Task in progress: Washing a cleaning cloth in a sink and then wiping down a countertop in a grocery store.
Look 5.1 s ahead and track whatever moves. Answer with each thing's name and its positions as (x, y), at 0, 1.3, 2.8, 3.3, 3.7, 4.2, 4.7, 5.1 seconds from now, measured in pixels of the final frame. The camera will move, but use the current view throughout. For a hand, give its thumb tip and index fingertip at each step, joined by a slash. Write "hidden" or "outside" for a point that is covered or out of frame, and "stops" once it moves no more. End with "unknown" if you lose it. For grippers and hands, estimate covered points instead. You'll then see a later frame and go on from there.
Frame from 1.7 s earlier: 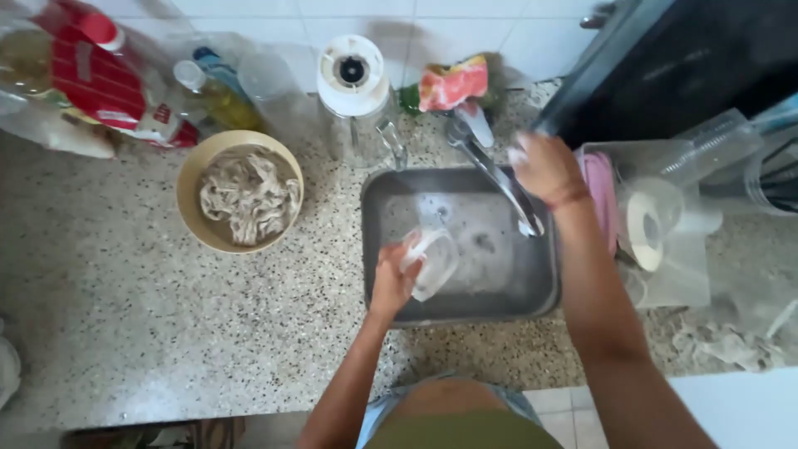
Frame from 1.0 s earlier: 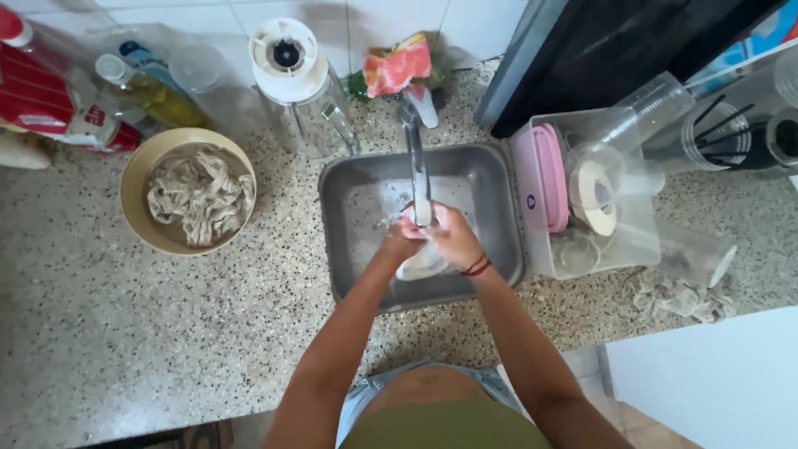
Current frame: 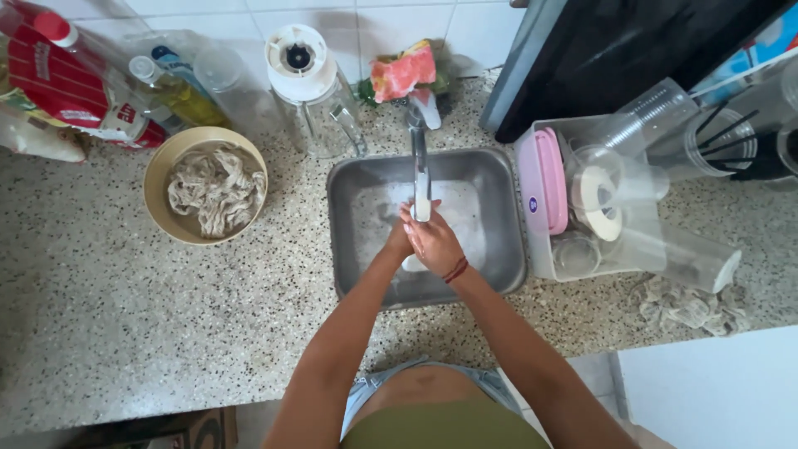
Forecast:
clear plastic food container: (420, 249) (444, 233) (383, 227) (424, 250) (451, 243) (405, 241) (398, 245) (430, 242)
left hand: (428, 226)/(425, 209) (448, 220)/(440, 206) (366, 232)/(343, 223) (388, 219)/(406, 229) (414, 211)/(414, 213) (381, 213)/(399, 223) (384, 210)/(395, 217) (417, 222)/(414, 227)
right hand: (406, 220)/(401, 210) (457, 223)/(466, 195) (424, 212)/(425, 204) (445, 271)/(454, 236) (480, 239)/(492, 227) (411, 213)/(428, 196) (388, 225)/(390, 209) (441, 196)/(442, 204)

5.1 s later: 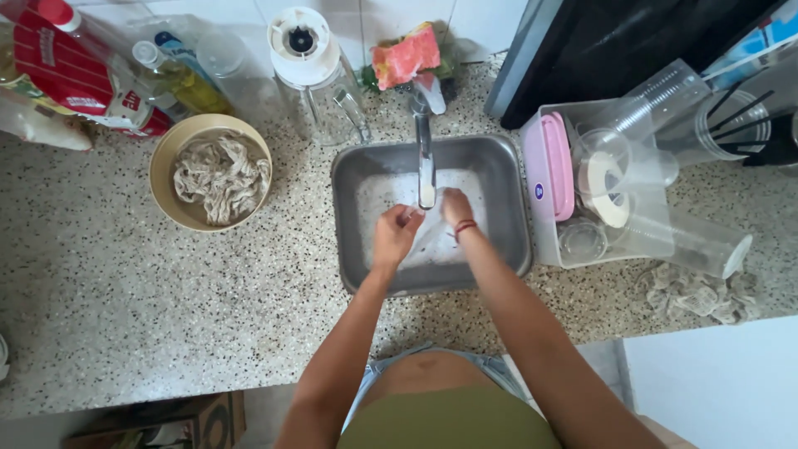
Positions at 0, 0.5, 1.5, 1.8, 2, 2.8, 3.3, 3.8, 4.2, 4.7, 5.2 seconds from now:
clear plastic food container: (431, 234) (457, 231) (438, 245) (415, 241) (395, 234) (442, 240) (461, 228) (405, 231) (381, 229) (441, 230) (417, 244)
left hand: (418, 214)/(415, 220) (421, 195)/(427, 196) (415, 248)/(398, 202) (408, 262)/(403, 206) (390, 266)/(401, 211) (406, 222)/(400, 214) (417, 210)/(415, 197) (373, 243)/(359, 228) (372, 263)/(357, 261) (402, 227)/(395, 216) (395, 218)/(395, 203)
right hand: (443, 189)/(444, 196) (508, 210)/(480, 215) (474, 234)/(463, 230) (428, 217)/(422, 216) (412, 210)/(406, 208) (462, 250)/(469, 224) (484, 254)/(500, 222) (451, 227)/(444, 194) (404, 219)/(392, 194) (474, 207)/(480, 197) (452, 222)/(438, 236)

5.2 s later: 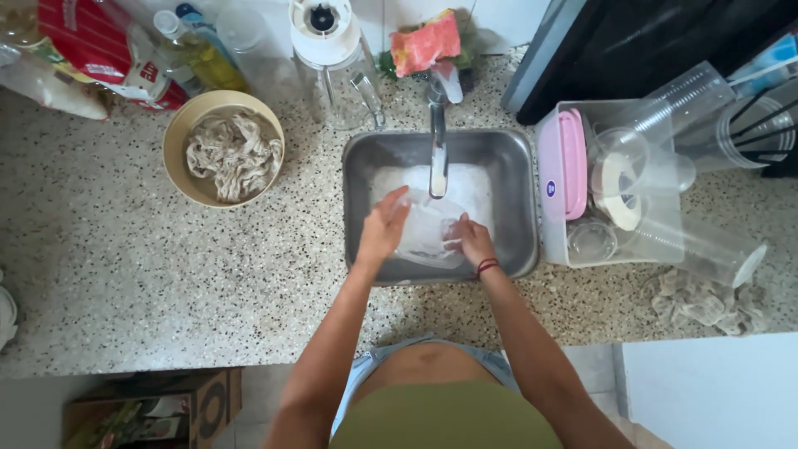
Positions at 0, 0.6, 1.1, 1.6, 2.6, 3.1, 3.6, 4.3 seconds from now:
clear plastic food container: (426, 232) (468, 224) (629, 155) (634, 164) (633, 178) stops
tan round bowl: (223, 150) (223, 150) (223, 150) (217, 158) (317, 289) (414, 244) (418, 220) (415, 213)
off-white cleaning cloth: (232, 156) (232, 156) (232, 156) (232, 156) (322, 285) (415, 244) (417, 225) (415, 226)
left hand: (407, 202)/(408, 187) (433, 210)/(432, 212) (368, 219)/(368, 230) (219, 201)/(197, 208) (310, 333)/(295, 311) (382, 288)/(363, 253) (390, 234)/(379, 217) (417, 245)/(410, 214)
right hand: (463, 212)/(448, 225) (473, 266)/(497, 221) (633, 219)/(679, 179) (659, 183)/(661, 127) (421, 205)/(412, 205) (442, 198)/(443, 191) (442, 218)/(448, 189) (414, 232)/(419, 227)

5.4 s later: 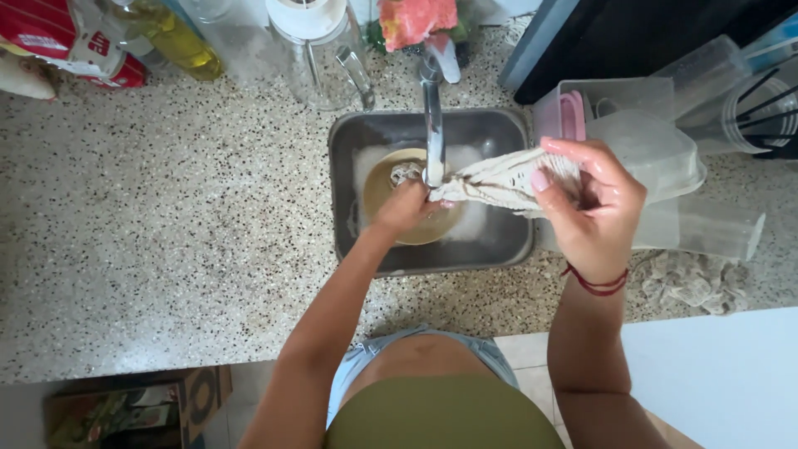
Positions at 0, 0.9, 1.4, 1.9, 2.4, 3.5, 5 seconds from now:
off-white cleaning cloth: (514, 182) (415, 214) (414, 205) (425, 199) (409, 208) (433, 211) (432, 220)
left hand: (445, 206)/(427, 205) (402, 213)/(400, 196) (408, 205)/(401, 193) (412, 200)/(418, 190) (408, 200)/(396, 195) (434, 218)/(428, 192) (447, 240)/(445, 226)
right hand: (533, 174)/(542, 146) (411, 228)/(419, 217) (410, 211)/(433, 190) (439, 208)/(434, 199) (405, 205)/(410, 208) (435, 217)/(440, 203) (439, 233)/(425, 210)

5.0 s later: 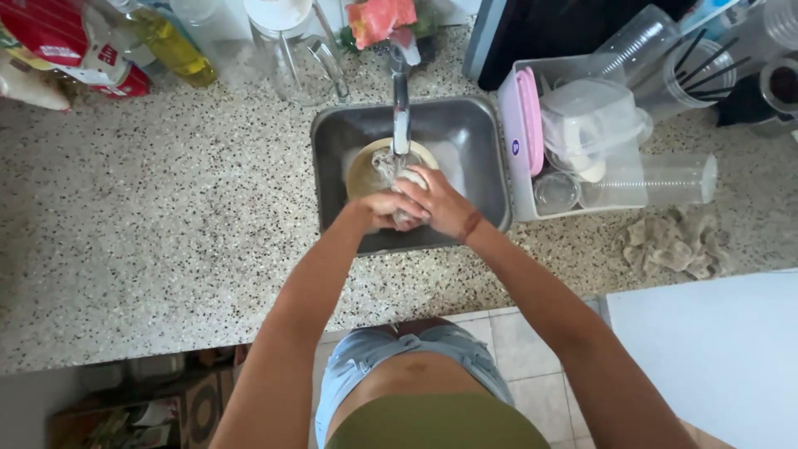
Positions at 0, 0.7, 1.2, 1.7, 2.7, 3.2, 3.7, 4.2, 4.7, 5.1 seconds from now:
off-white cleaning cloth: (409, 197) (412, 174) (392, 190) (402, 179) (398, 199) (398, 187) (393, 207) (390, 208) (407, 191) (419, 185)
left hand: (425, 216)/(424, 206) (406, 180)/(403, 169) (409, 203)/(392, 204) (409, 181)/(393, 167) (414, 216)/(410, 210) (403, 199)/(400, 200) (394, 215)/(388, 199) (399, 221)/(396, 224) (408, 205)/(403, 198) (422, 201)/(413, 198)
right hand: (415, 208)/(399, 183) (411, 191)/(405, 162) (377, 166)/(376, 170) (408, 156)/(402, 153) (397, 199)/(385, 176) (402, 199)/(398, 187) (398, 221)/(396, 201) (394, 212)/(387, 183) (408, 205)/(412, 197) (414, 205)/(408, 180)

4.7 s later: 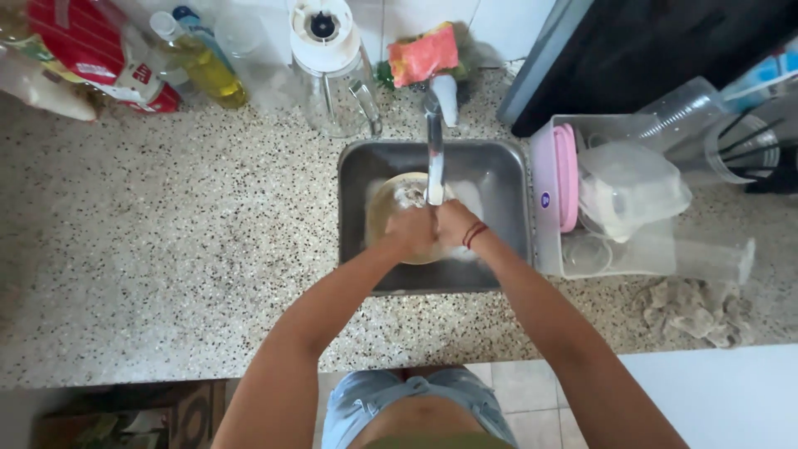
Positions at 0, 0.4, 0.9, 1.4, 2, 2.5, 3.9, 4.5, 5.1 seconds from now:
off-white cleaning cloth: (433, 222) (449, 220) (458, 244) (444, 240) (435, 245) (430, 260) (458, 315) (283, 327) (31, 288)
left hand: (434, 238)/(428, 229) (452, 238)/(441, 232) (473, 268)/(452, 263) (456, 253)/(452, 257) (436, 255)/(424, 238) (397, 255)/(394, 259) (381, 337)/(386, 334) (267, 363)/(260, 343) (37, 324)/(21, 317)
right hand: (432, 236)/(436, 227) (442, 241)/(437, 213) (449, 217)/(440, 214) (447, 220)/(446, 220) (438, 234)/(442, 235) (456, 260)/(459, 239) (518, 301)/(504, 292) (292, 363)/(264, 357) (34, 336)/(13, 322)

